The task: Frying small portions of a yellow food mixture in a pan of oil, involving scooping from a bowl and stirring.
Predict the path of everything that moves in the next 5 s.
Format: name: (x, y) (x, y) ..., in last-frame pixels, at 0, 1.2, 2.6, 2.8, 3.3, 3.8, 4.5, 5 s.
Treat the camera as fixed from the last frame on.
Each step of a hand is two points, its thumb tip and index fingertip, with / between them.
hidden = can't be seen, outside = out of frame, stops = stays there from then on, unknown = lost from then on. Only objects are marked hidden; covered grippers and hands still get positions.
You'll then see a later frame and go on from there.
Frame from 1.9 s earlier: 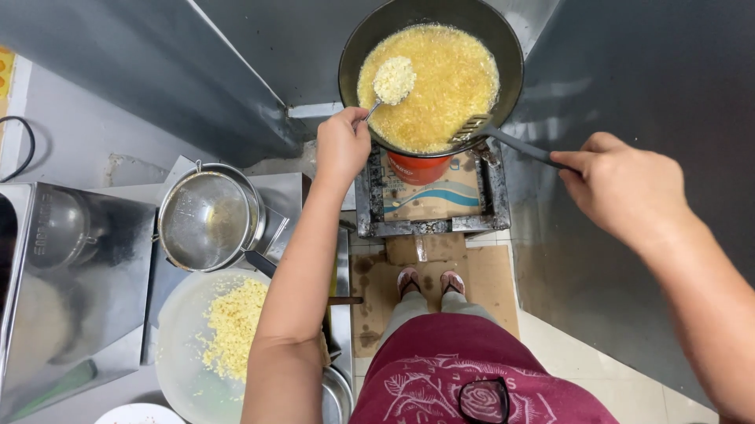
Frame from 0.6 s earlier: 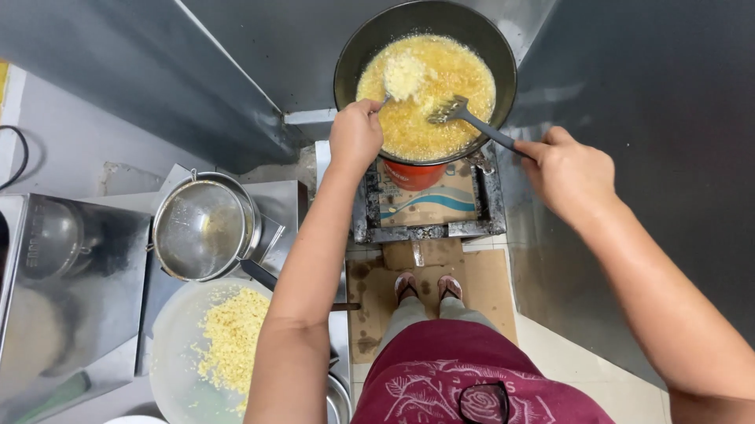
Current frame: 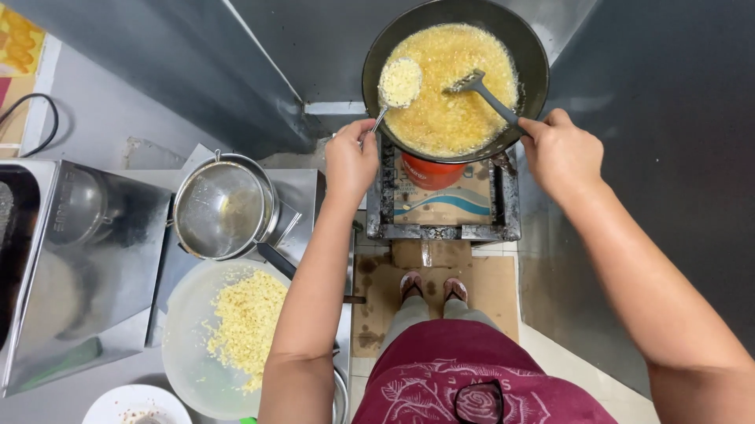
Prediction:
metal serving spoon: (390, 100) (418, 121) (401, 109) (422, 104) (447, 91) (381, 115) (295, 175) (287, 192)
dark gray slotted spatula: (493, 101) (527, 144) (481, 123) (490, 132) (501, 134) (504, 120) (489, 112) (481, 121)
left hand: (368, 136)/(373, 124) (387, 147)/(394, 136) (377, 140)/(380, 127) (399, 137)/(402, 126) (413, 139)/(420, 124) (365, 162)/(369, 146) (298, 223)/(292, 205) (290, 242)/(282, 224)
right hand: (530, 139)/(524, 125) (578, 185)/(572, 167) (520, 158)/(512, 145) (531, 172)/(526, 156) (548, 177)/(541, 162) (543, 160)/(538, 142) (522, 149)/(519, 135) (519, 158)/(513, 142)

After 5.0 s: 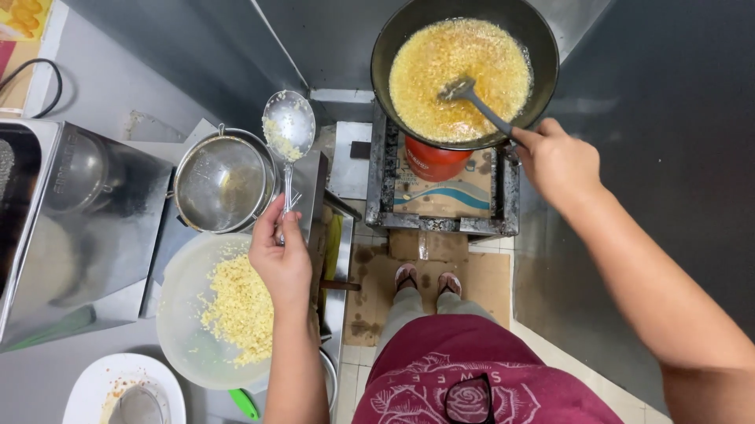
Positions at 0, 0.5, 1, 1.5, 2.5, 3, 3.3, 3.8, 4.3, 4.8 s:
metal serving spoon: (289, 157) (279, 163) (211, 250) (239, 328) (257, 320) stops
dark gray slotted spatula: (486, 111) (492, 121) (506, 120) (505, 108) (456, 122) (413, 107) (410, 139) (432, 104) (443, 55) (425, 98)
left hand: (288, 216)/(281, 198) (279, 225)/(272, 208) (218, 304)/(209, 291) (236, 368)/(234, 356) (471, 167)/(457, 160) (368, 138)/(374, 135) (363, 170)/(370, 167) (382, 146)/(403, 126) (406, 95)/(420, 81) (387, 143)/(402, 125)
right hand: (521, 149)/(516, 133) (538, 161)/(529, 141) (552, 154)/(547, 136) (547, 138)/(541, 122) (456, 210)/(486, 146) (506, 292)/(509, 261) (510, 311)/(517, 325) (511, 339)/(510, 337) (513, 351)/(515, 349) (513, 340)/(511, 337)

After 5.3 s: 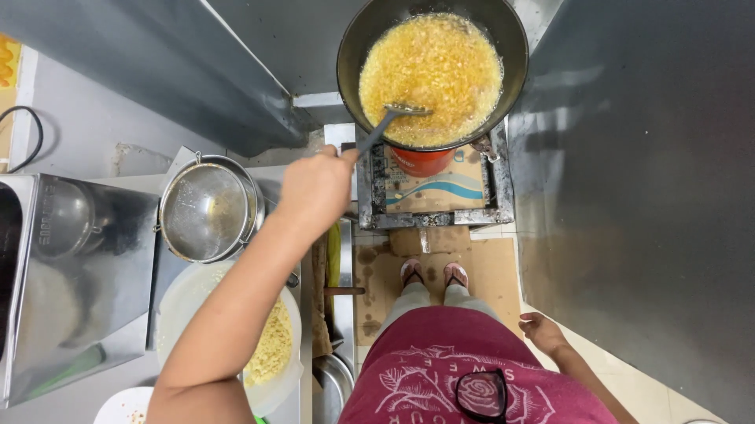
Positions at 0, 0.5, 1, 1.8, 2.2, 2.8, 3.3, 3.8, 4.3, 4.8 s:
dark gray slotted spatula: (377, 131) (378, 146) (416, 110) (402, 80) (387, 119) (364, 146) (396, 116) (402, 64) (402, 105) (379, 141)
left hand: (323, 182)/(355, 154) (328, 182)/(353, 164) (382, 148)/(393, 131) (369, 130)/(384, 108) (344, 171)/(366, 144) (302, 195)/(337, 168) (351, 167)/(374, 137) (378, 105)/(387, 94) (369, 158)/(383, 130) (335, 197)/(357, 166)

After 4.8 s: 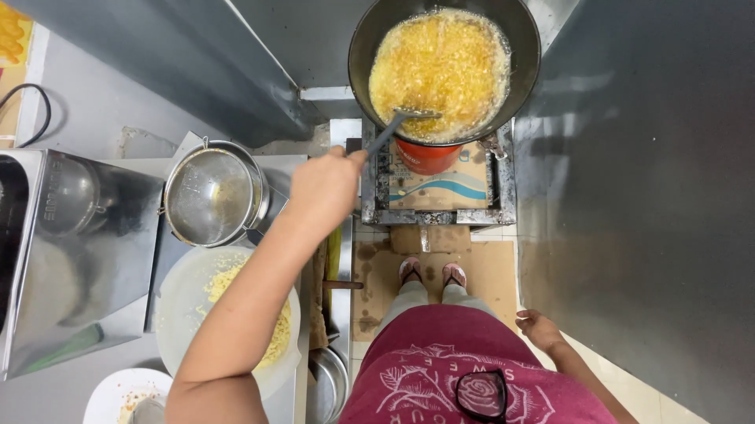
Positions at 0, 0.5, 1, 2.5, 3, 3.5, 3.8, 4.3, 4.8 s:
dark gray slotted spatula: (386, 133) (387, 136) (420, 94) (371, 132) (390, 129) (411, 75) (408, 57) (426, 111) (393, 131)
left hand: (338, 186)/(362, 157) (328, 183)/(361, 158) (380, 139)/(397, 113) (312, 178)/(344, 154) (335, 175)/(363, 151) (388, 110)/(391, 97) (378, 110)/(392, 84) (383, 166)/(405, 132) (332, 180)/(368, 152)

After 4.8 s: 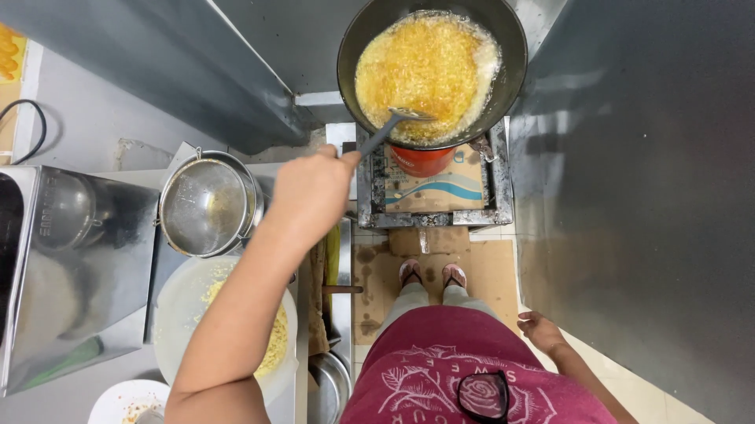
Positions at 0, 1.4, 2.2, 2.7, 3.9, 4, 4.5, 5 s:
dark gray slotted spatula: (381, 133) (405, 71) (379, 133) (369, 145) (420, 95) (419, 104) (396, 142) (377, 143)
left hand: (322, 184)/(357, 155) (373, 125)/(388, 95) (332, 188)/(357, 158) (312, 190)/(343, 166) (386, 142)/(398, 133) (377, 153)/(395, 140) (342, 188)/(370, 169) (321, 189)/(351, 171)

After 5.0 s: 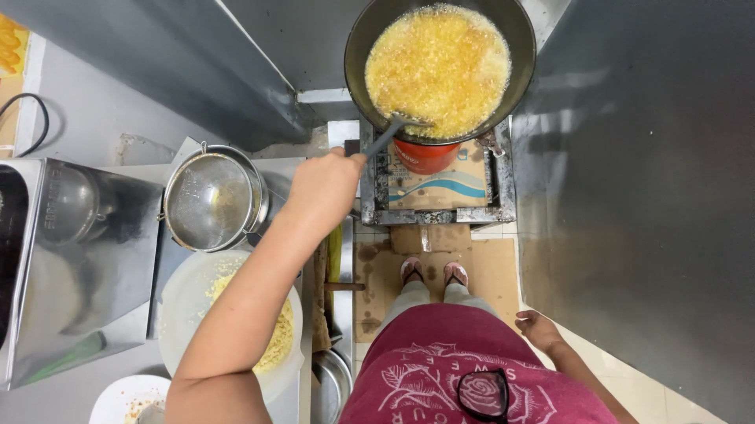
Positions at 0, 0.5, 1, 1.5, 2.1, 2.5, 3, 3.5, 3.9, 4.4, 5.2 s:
dark gray slotted spatula: (385, 137) (413, 99) (419, 77) (384, 105) (372, 136) (389, 135) (408, 86) (428, 86) (424, 120) (387, 140) (394, 119)
left hand: (328, 183)/(358, 165) (371, 150)/(392, 121) (379, 124)/(398, 102) (344, 157)/(363, 135) (307, 182)/(340, 168) (333, 181)/(359, 165) (366, 132)/(386, 112) (396, 134)/(408, 118) (372, 168)/(398, 150) (354, 173)/(360, 165) (362, 161)/(370, 148)

